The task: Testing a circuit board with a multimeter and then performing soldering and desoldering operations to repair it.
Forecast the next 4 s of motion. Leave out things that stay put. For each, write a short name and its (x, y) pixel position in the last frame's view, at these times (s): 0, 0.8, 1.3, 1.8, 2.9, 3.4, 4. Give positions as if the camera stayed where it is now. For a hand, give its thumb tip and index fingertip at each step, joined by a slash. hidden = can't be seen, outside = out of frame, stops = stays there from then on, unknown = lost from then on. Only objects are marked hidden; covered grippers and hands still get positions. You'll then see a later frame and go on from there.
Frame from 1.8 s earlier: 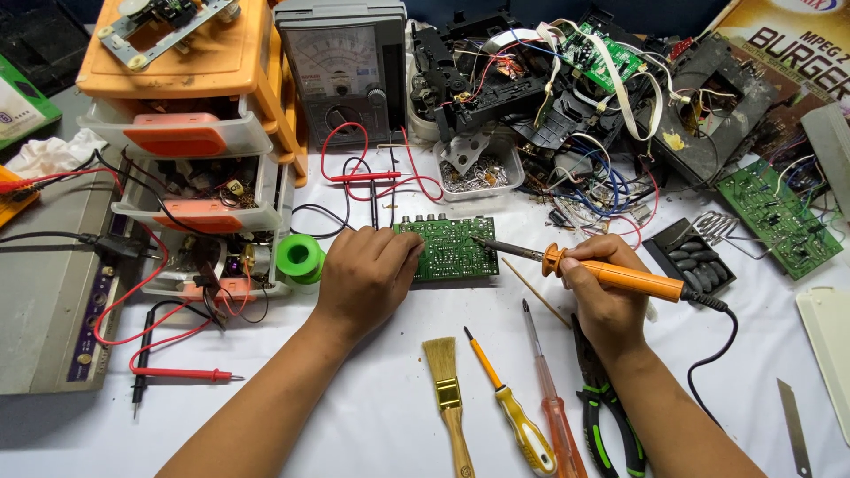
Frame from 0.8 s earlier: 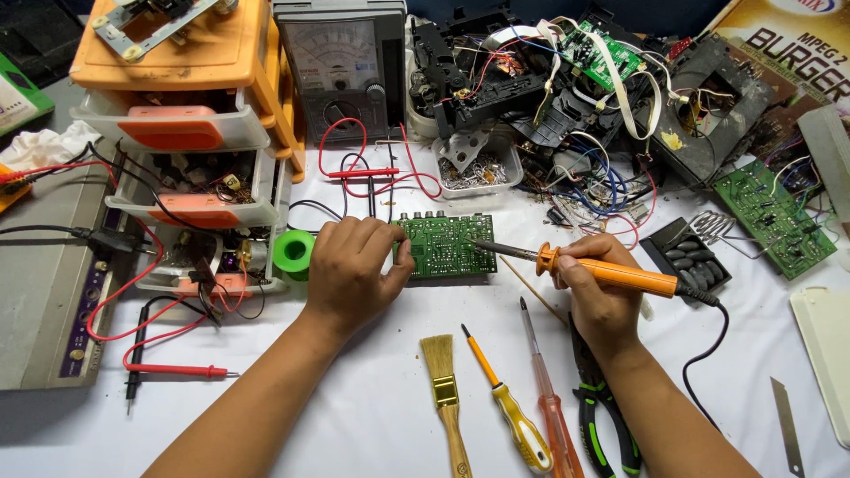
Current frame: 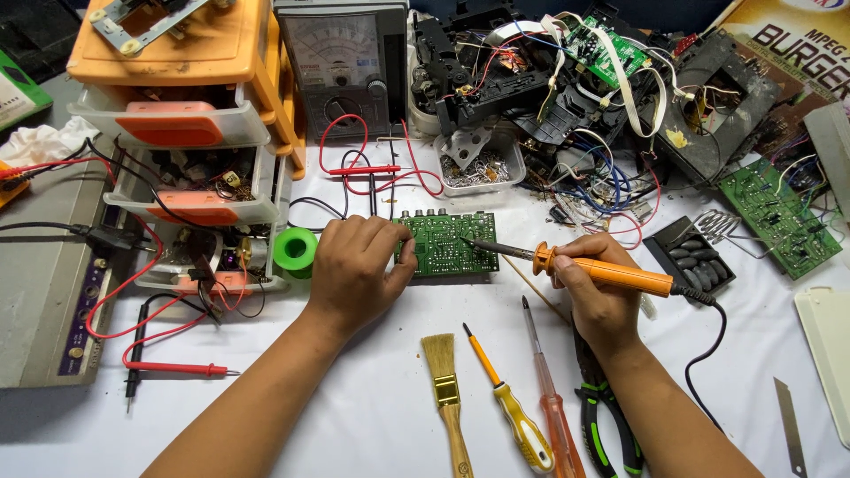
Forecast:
orange soldering iron: (582, 267) (590, 265) (591, 265) (577, 266) (584, 267) (586, 264) (563, 265)
left hand: (408, 241)/(409, 236) (397, 230)/(399, 228) (404, 238)/(404, 234) (399, 242)/(399, 238) (402, 236)/(401, 229) (390, 231)/(397, 230) (393, 237)/(395, 236)
right hand: (561, 255)/(559, 254) (569, 252)/(566, 250) (572, 253)/(568, 250) (556, 256)/(553, 251) (564, 255)/(562, 250) (565, 252)/(561, 245) (540, 257)/(539, 247)

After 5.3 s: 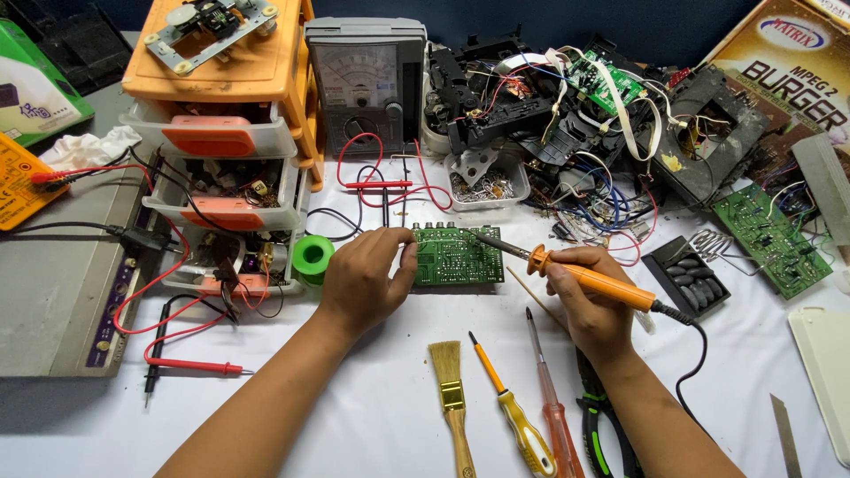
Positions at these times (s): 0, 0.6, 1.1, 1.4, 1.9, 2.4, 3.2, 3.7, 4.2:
orange soldering iron: (574, 274) (588, 271) (602, 264) (610, 263) (605, 263) (614, 263) (791, 255) (796, 251) (743, 258)
black and yellow desoldering pump: hidden hidden hidden hidden hidden hidden (641, 379) (653, 376) (417, 296)
thin silver solder wire: hidden (424, 318) (408, 324) stops
left hand: (413, 246)/(412, 242) (417, 316)/(416, 310) (397, 361)/(416, 330) (372, 273)/(401, 227) (424, 323)/(457, 307) (564, 447)/(561, 451) (600, 410)/(617, 394) (650, 360)/(641, 362) (404, 324)/(393, 313)
right hand: (554, 264)/(554, 257) (574, 257)/(571, 252) (589, 254)/(586, 250) (597, 252)/(595, 246) (593, 252)/(590, 247) (600, 250)/(599, 245) (794, 244)/(790, 241) (804, 247)/(794, 244) (735, 239)/(736, 239)

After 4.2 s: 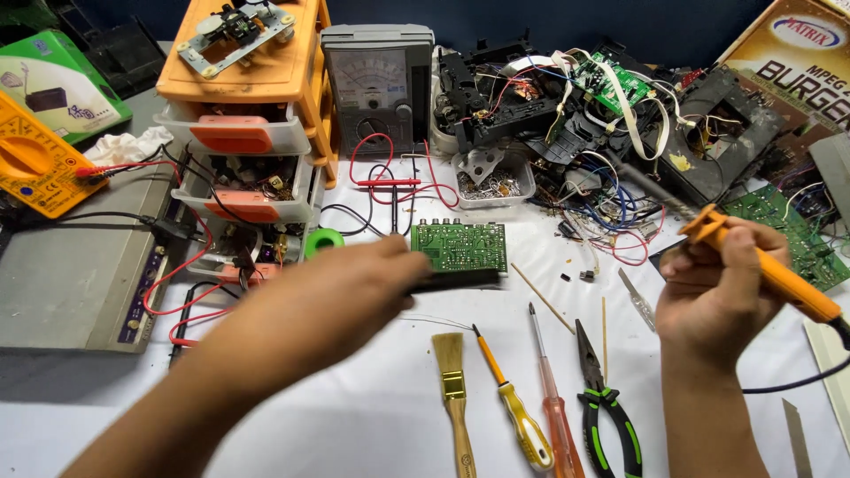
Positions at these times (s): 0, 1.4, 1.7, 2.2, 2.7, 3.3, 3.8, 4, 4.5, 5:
orange soldering iron: (744, 252) (612, 259) (610, 260) (593, 264) (582, 272) stops
black and yellow desoldering pump: (418, 281) (373, 211) (357, 133) (402, 159) (409, 179) (412, 178) (431, 186) (434, 188) (413, 161) (377, 135)
left hand: (406, 308)/(397, 298) (399, 215)/(394, 222) (359, 129)/(382, 124) (407, 170)/(426, 147) (407, 191)/(426, 172) (413, 191)/(434, 179) (439, 203)/(452, 181) (445, 205)/(457, 186) (424, 176)/(425, 143) (291, 137)/(385, 146)
right hand: (735, 233)/(737, 234) (604, 244)/(594, 238) (602, 246)/(593, 238) (580, 252)/(572, 247) (565, 262)/(561, 259) (564, 263)/(562, 262) (565, 263)/(562, 263) (565, 263)/(562, 263) (563, 263)/(562, 261) (570, 263)/(570, 263)

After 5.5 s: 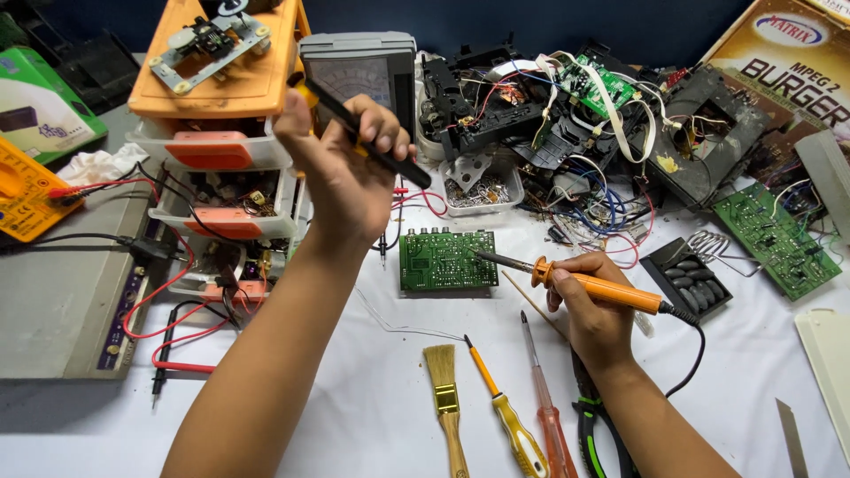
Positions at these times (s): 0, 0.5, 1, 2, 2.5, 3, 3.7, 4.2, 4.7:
black and yellow desoldering pump: (361, 133) (417, 124) (385, 146) (383, 223) (397, 229) (398, 229) (401, 227) (359, 210) (381, 155)
left hand: (287, 101)/(364, 141) (407, 109)/(422, 121) (387, 162)/(394, 121) (386, 238)/(402, 211) (406, 243)/(417, 220) (407, 244)/(419, 220) (412, 243)/(422, 221) (365, 226)/(373, 186) (343, 157)/(404, 164)

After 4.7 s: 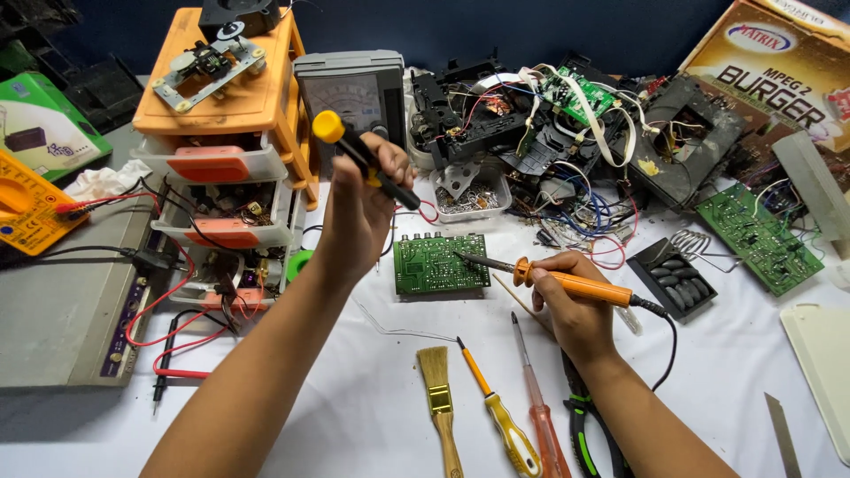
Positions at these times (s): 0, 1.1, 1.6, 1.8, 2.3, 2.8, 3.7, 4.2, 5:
black and yellow desoldering pump: (368, 162) (397, 144) (359, 201) (359, 242) (363, 248) (358, 250) (365, 251) stops
left hand: (332, 164)/(391, 171) (379, 130)/(409, 141) (357, 211)/(364, 168) (357, 250)/(367, 206) (369, 263)/(387, 236) (357, 266)/(379, 239) (364, 265)/(389, 240) (372, 268)/(393, 244) (372, 268)/(394, 245)

